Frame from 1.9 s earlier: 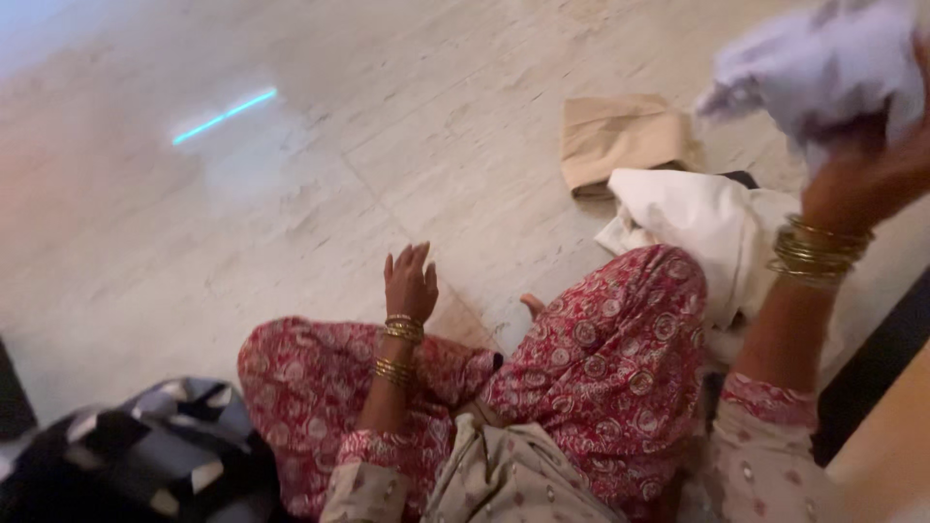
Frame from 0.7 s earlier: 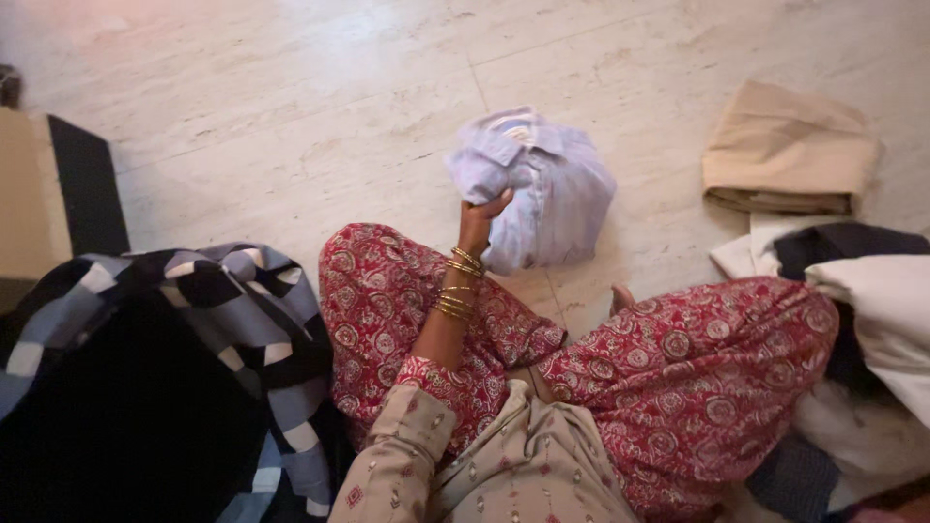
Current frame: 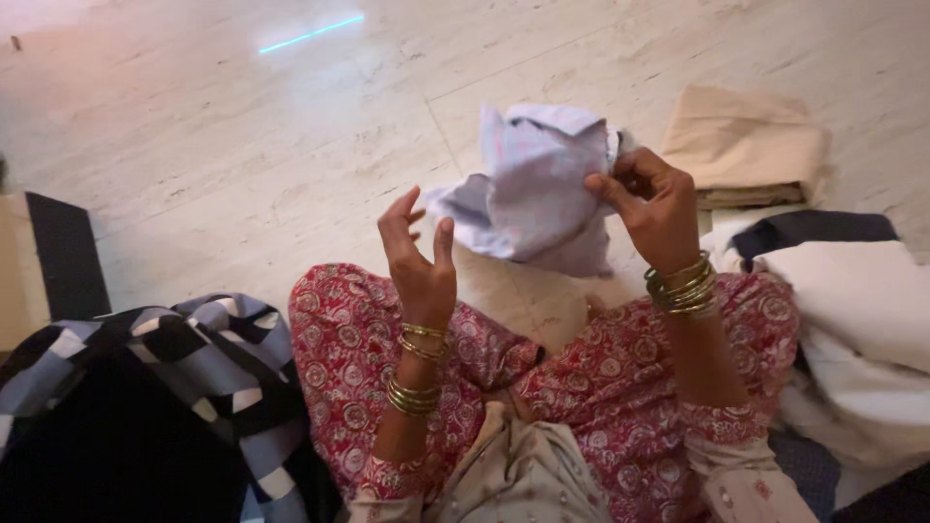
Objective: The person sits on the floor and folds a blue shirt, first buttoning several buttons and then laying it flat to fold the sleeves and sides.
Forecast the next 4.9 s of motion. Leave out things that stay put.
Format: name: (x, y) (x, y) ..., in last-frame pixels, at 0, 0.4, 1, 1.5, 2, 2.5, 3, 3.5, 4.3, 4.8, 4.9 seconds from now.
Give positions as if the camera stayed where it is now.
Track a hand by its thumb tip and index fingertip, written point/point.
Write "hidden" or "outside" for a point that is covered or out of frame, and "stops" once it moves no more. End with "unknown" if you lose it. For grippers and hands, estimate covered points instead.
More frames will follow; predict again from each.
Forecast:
light blue striped button-up shirt: (541, 189) (511, 223) (508, 224) (518, 242) (519, 254) (519, 242) (541, 234) stops
left hand: (459, 221)/(429, 192) (528, 251)/(529, 205) (517, 262)/(505, 246) (525, 297)/(524, 293) (517, 309)/(513, 297) (546, 297)/(545, 289) (557, 290)/(556, 288) (547, 283)/(543, 280) (541, 302)/(546, 303) (544, 290)/(544, 286) (546, 288)/(542, 286)
right hand: (596, 180)/(605, 185) (532, 254)/(535, 240) (525, 255)/(528, 246) (546, 276)/(544, 272) (520, 288)/(529, 281) (548, 266)/(554, 267) (553, 260)/(556, 258) (555, 264)/(563, 263) (543, 288)/(547, 279) (544, 264)/(562, 272) (550, 270)/(559, 274)

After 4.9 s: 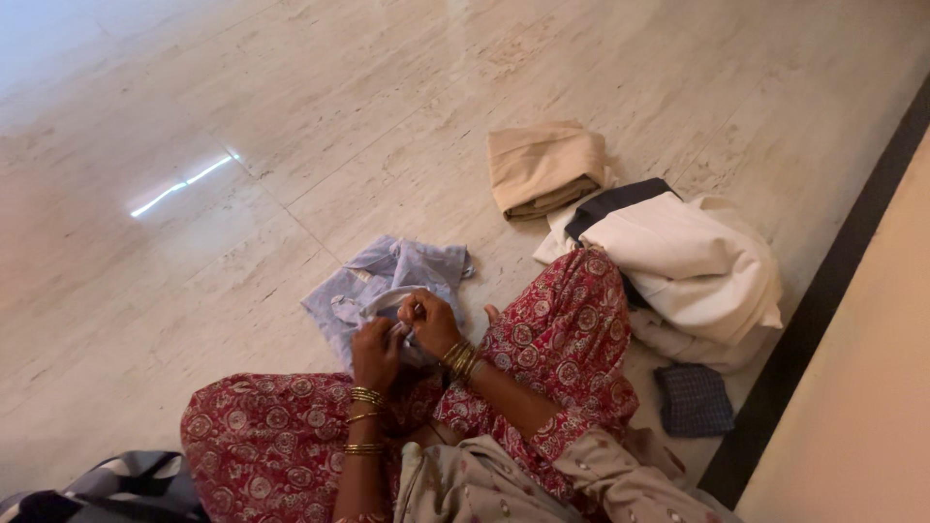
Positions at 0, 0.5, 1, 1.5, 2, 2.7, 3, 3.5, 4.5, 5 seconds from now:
light blue striped button-up shirt: (387, 291) (384, 294) (377, 298) (357, 311) (365, 313) (362, 304) (379, 293) (388, 287) (388, 293) (377, 304)
left hand: (402, 328)/(398, 328) (398, 341)/(397, 337) (394, 337)/(390, 335) (323, 334)/(329, 337) (387, 343)/(384, 334) (358, 327)/(352, 322) (376, 322)/(371, 319) (380, 326)/(379, 317) (346, 328)/(354, 329) (367, 298)/(359, 296)
right hand: (405, 314)/(412, 314) (409, 328)/(418, 318) (402, 323)/(420, 318) (387, 323)/(395, 319) (397, 308)/(396, 295) (374, 325)/(378, 316) (390, 325)/(392, 314) (389, 327)/(397, 314) (433, 284)/(424, 269) (375, 219)/(372, 202)

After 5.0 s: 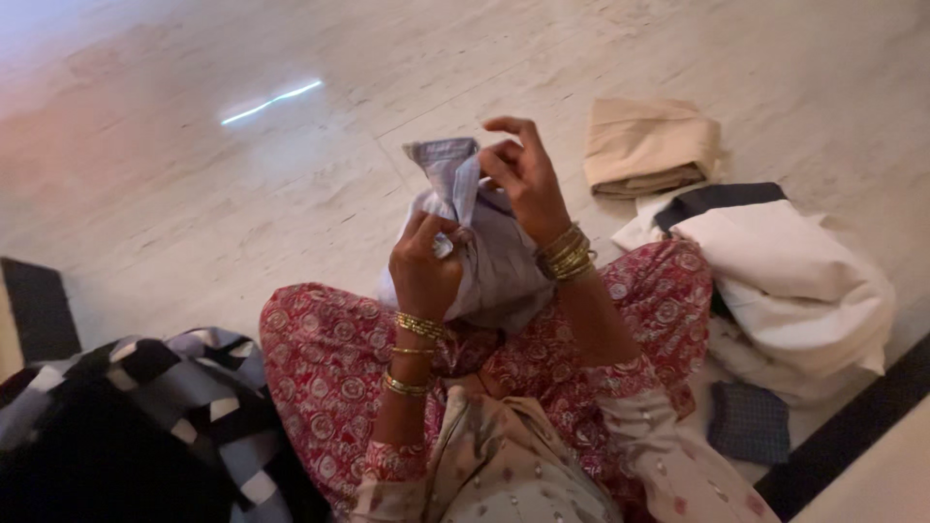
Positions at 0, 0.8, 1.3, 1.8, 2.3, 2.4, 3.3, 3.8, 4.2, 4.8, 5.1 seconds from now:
light blue striped button-up shirt: (472, 247) (476, 279) (468, 276) (461, 276) (452, 268) (452, 267) (451, 267) (451, 267) (455, 262) (450, 258) (444, 264)
left hand: (464, 240)/(457, 235) (457, 290)/(460, 283) (483, 294)/(497, 291) (447, 275)/(431, 259) (429, 270)/(427, 269) (436, 273)/(435, 270) (457, 283)/(453, 281) (470, 303)/(467, 301) (430, 271)/(431, 271) (487, 273)/(464, 256) (451, 304)/(439, 299)
right hand: (488, 163)/(488, 146) (476, 285)/(477, 275) (487, 249)/(490, 250) (497, 241)/(498, 240) (441, 299)/(461, 284) (445, 297)/(460, 283) (464, 278)/(471, 276) (479, 262)/(486, 261) (454, 295)/(471, 285) (486, 250)/(487, 241) (449, 295)/(448, 287)

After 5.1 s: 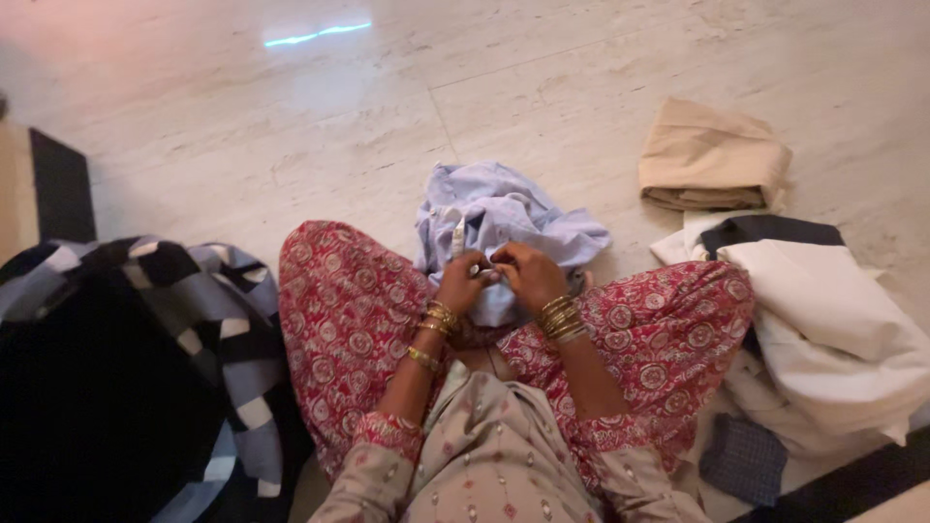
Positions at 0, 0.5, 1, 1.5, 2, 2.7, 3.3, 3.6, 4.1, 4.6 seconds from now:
left hand: (499, 271)/(486, 264) (494, 260)/(486, 255) (505, 279)/(506, 275) (511, 282)/(510, 270) (482, 251)/(482, 250) (498, 247)/(494, 250) (512, 257)/(497, 257) (498, 254)/(498, 250) (505, 260)/(510, 255) (470, 239)/(474, 232)
right hand: (501, 261)/(502, 254) (502, 252)/(508, 251) (516, 244)/(519, 242) (509, 238)/(515, 227) (501, 253)/(511, 241) (504, 259)/(507, 255) (509, 243)/(519, 243) (504, 247)/(508, 247) (534, 224)/(540, 224) (503, 246)/(514, 232)

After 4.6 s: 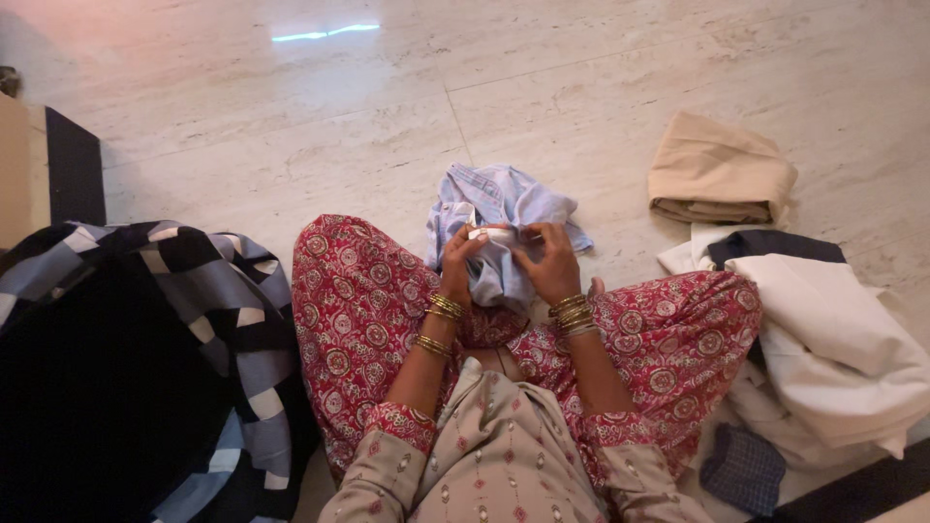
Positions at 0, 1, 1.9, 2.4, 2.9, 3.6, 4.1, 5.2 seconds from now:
light blue striped button-up shirt: (501, 227) (501, 224) (493, 231) (497, 228) (525, 247) (527, 286) (504, 316) (498, 164)
left hand: (484, 238)/(487, 231) (503, 241)/(500, 245) (526, 267)/(523, 265) (491, 244)/(487, 243) (531, 290)/(522, 266) (504, 363)/(536, 346) (460, 219)/(455, 210) (413, 196)/(415, 174)
right hand: (516, 246)/(527, 233) (520, 249)/(526, 242) (550, 222)/(554, 223) (537, 237)/(543, 227) (626, 220)/(609, 216) (784, 210)/(778, 227) (510, 223)/(508, 195) (570, 233)/(570, 232)

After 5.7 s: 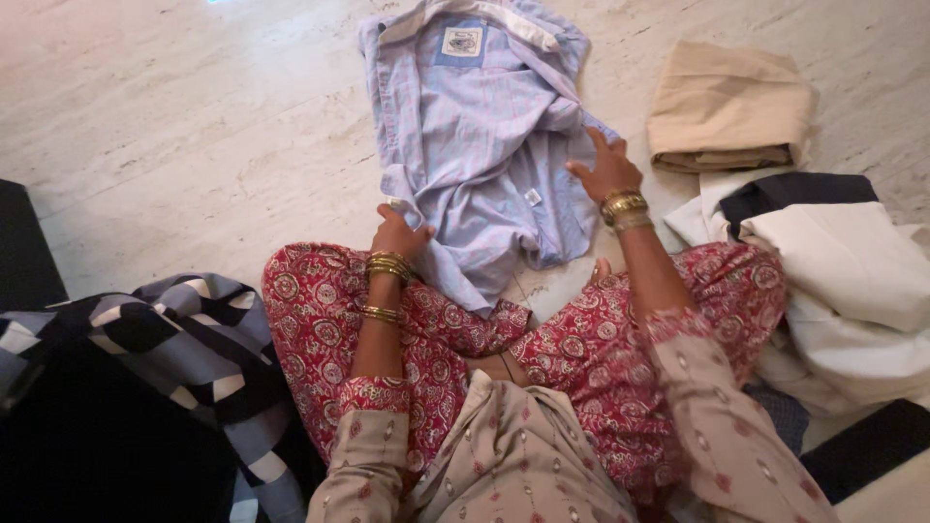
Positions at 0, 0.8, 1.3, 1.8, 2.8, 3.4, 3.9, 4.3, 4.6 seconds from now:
left hand: (427, 228)/(386, 213) (464, 228)/(428, 206) (549, 311)/(544, 297) (532, 246)/(529, 243) (516, 258)/(519, 254) (505, 230)/(501, 227) (502, 216)/(497, 214) (502, 213)/(498, 212) (499, 212)/(493, 206)
right hand: (570, 170)/(588, 148) (648, 178)/(651, 173) (616, 169)/(624, 164) (602, 166)/(598, 171) (569, 198)/(580, 191) (518, 233)/(523, 223) (511, 213)/(520, 206) stops

